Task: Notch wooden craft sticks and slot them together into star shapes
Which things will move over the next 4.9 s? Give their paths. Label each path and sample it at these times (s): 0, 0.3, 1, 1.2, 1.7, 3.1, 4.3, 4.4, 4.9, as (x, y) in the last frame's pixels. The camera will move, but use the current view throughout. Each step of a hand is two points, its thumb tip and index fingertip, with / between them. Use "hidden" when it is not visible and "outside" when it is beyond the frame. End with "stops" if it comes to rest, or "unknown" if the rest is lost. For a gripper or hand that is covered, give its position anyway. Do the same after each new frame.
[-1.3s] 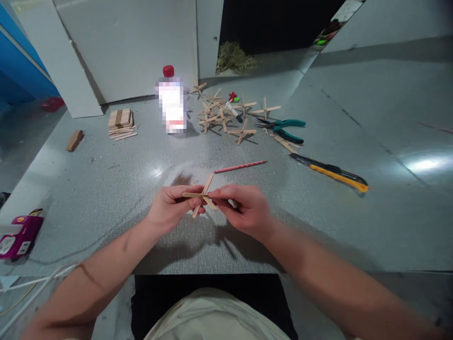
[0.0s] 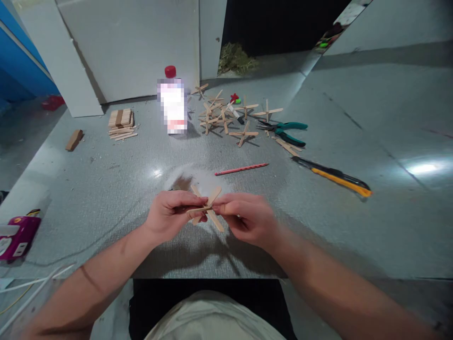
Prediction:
cross of two slotted craft sticks: (207, 207) (207, 199) (208, 203) (207, 204) (208, 215) (211, 227) (212, 224) (212, 224) (206, 200)
notched wooden craft stick: (207, 208) (207, 199) (208, 204) (207, 205) (211, 216) (213, 224) (213, 222) (213, 221) (205, 200)
left hand: (209, 215)/(208, 207) (206, 208)/(206, 196) (211, 209)/(208, 204) (210, 210)/(207, 205) (201, 214)/(212, 207) (203, 239)/(195, 245) unknown
right hand: (221, 210)/(215, 220) (217, 204)/(213, 209) (211, 211)/(218, 220) (211, 212)/(223, 224) (218, 220)/(225, 230) (214, 221)/(213, 229) (217, 220)/(213, 226) (217, 220)/(213, 226) (211, 207)/(207, 205)

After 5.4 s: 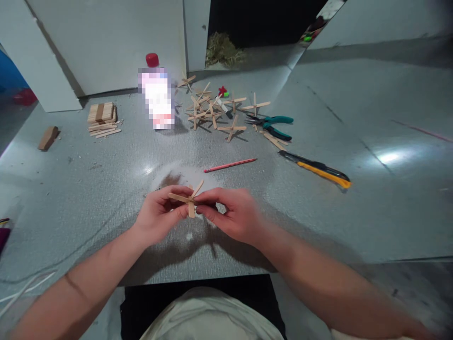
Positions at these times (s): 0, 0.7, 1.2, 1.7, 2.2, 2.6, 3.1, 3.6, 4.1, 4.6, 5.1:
cross of two slotted craft sticks: (192, 198) (189, 196) (173, 184) (174, 180) stops
notched wooden craft stick: (190, 200) (191, 210) (194, 204) (214, 194) (208, 197) (206, 196) (208, 197) stops
yellow and black utility knife: (316, 167) (316, 167) (316, 167) (316, 167) (316, 167) (315, 166) (256, 175) (252, 188) (245, 195) stops
left hand: (197, 209)/(194, 197) (192, 203)/(189, 192) (175, 187)/(176, 183) (170, 182)/(176, 169) (199, 211)/(203, 194) (202, 214)/(203, 197) (205, 216)/(206, 199) (203, 214)/(208, 201) (199, 208)/(215, 198) (201, 210)/(211, 201) (203, 211)/(210, 199)
right hand: (199, 208)/(192, 206) (203, 217)/(201, 218) (205, 209)/(201, 207) (213, 195)/(212, 198) (234, 176)/(233, 179) (309, 166)/(312, 173) (254, 169)/(248, 165) (243, 200)/(231, 185) (237, 205)/(219, 190) (234, 204)/(220, 197) (235, 203)/(222, 199)

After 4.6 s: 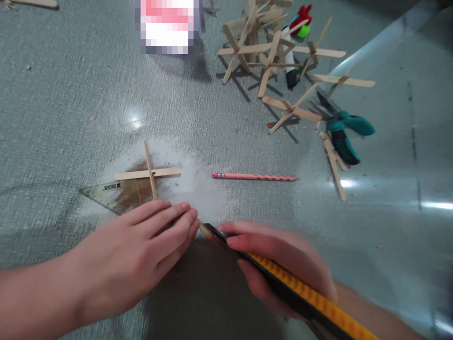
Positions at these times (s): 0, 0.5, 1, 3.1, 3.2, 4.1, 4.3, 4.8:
yellow and black utility knife: (289, 285) (287, 288) (286, 290) (290, 300) (290, 295) (305, 294) (309, 293) (324, 280)
left hand: (177, 251)/(200, 230) (180, 251)/(199, 226) (183, 251)/(197, 227) (191, 248)/(198, 231) (192, 249)/(197, 230) (197, 253)/(196, 230) stops

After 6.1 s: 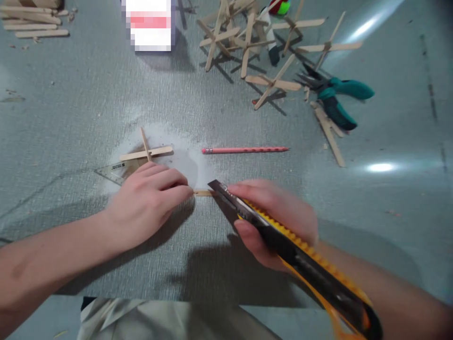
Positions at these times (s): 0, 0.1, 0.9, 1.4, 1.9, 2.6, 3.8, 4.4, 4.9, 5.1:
notched wooden craft stick: (197, 193) (196, 192) (196, 194) (191, 201) (190, 204) stops
yellow and black utility knife: (292, 251) (285, 246) (252, 239) (260, 235) (248, 242) (244, 242) (243, 244) (245, 243) (252, 243) (254, 243)
left hand: (181, 191)/(188, 197) (182, 190)/(187, 197) (191, 197)/(183, 203) (183, 200)/(200, 186) (186, 205)/(201, 188) (190, 211)/(206, 188) stops
right hand: (233, 219)/(223, 195) (232, 218)/(220, 199) (220, 226)/(208, 203) (228, 225)/(208, 213) (216, 220)/(193, 213) (214, 218)/(194, 216) stops

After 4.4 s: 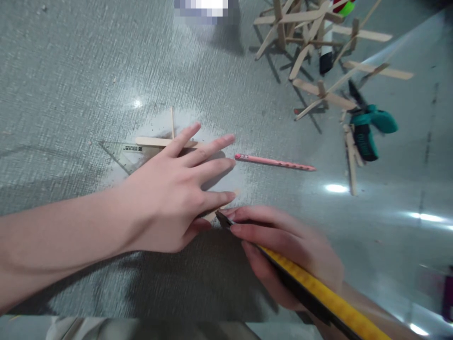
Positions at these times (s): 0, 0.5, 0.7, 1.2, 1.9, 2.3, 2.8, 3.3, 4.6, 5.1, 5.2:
notched wooden craft stick: (212, 214) (212, 214) (213, 214) (213, 214) (216, 211) (218, 207) (218, 206) (218, 206) (219, 207) (227, 206) (226, 206)
yellow and black utility knife: (303, 284) (312, 286) (315, 287) (315, 287) (324, 286) (354, 290) (331, 284) (328, 282) (332, 282) (346, 291) (359, 281)
left hand: (213, 222)/(232, 198) (214, 221)/(231, 199) (213, 222)/(232, 199) (214, 224)/(233, 198) (214, 210)/(213, 205) (210, 204)/(205, 215) (203, 201)/(199, 218) (203, 201)/(198, 218) (209, 202)/(200, 219) (220, 214)/(202, 229) (216, 208)/(201, 220)

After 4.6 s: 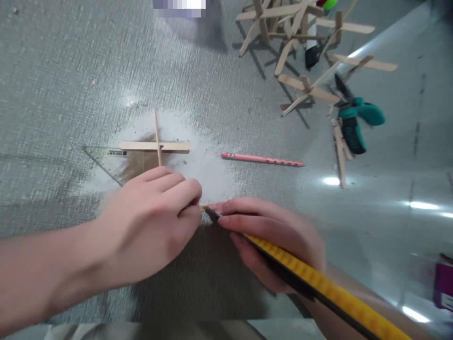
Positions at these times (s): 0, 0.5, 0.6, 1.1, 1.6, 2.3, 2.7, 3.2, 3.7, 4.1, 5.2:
notched wooden craft stick: (205, 208) (212, 207) (212, 207) (207, 202) (204, 202) (203, 199) (205, 203) (204, 205) (203, 208) (211, 198) (214, 196)
yellow and black utility knife: (309, 280) (322, 288) (334, 278) (339, 302) (329, 288) (307, 288) (318, 278) (325, 247) (332, 244) (338, 291) hidden
left hand: (194, 204)/(188, 220) (204, 215)/(189, 231) (201, 209)/(188, 222) (188, 206)/(192, 204) (188, 208)/(190, 206) (187, 204)/(187, 206) (189, 206)/(188, 209) (189, 204)/(190, 209) (190, 204)/(192, 208) (196, 201)/(195, 207) (199, 199)/(199, 206)
right hand: (236, 235)/(217, 231) (238, 238)/(223, 236) (249, 233)/(239, 232) (253, 244)/(247, 241) (241, 235)/(233, 232) (229, 231)/(218, 228) (232, 226)/(219, 222) (233, 216)/(225, 209) (237, 220)/(230, 215) (242, 236)/(244, 230) unknown

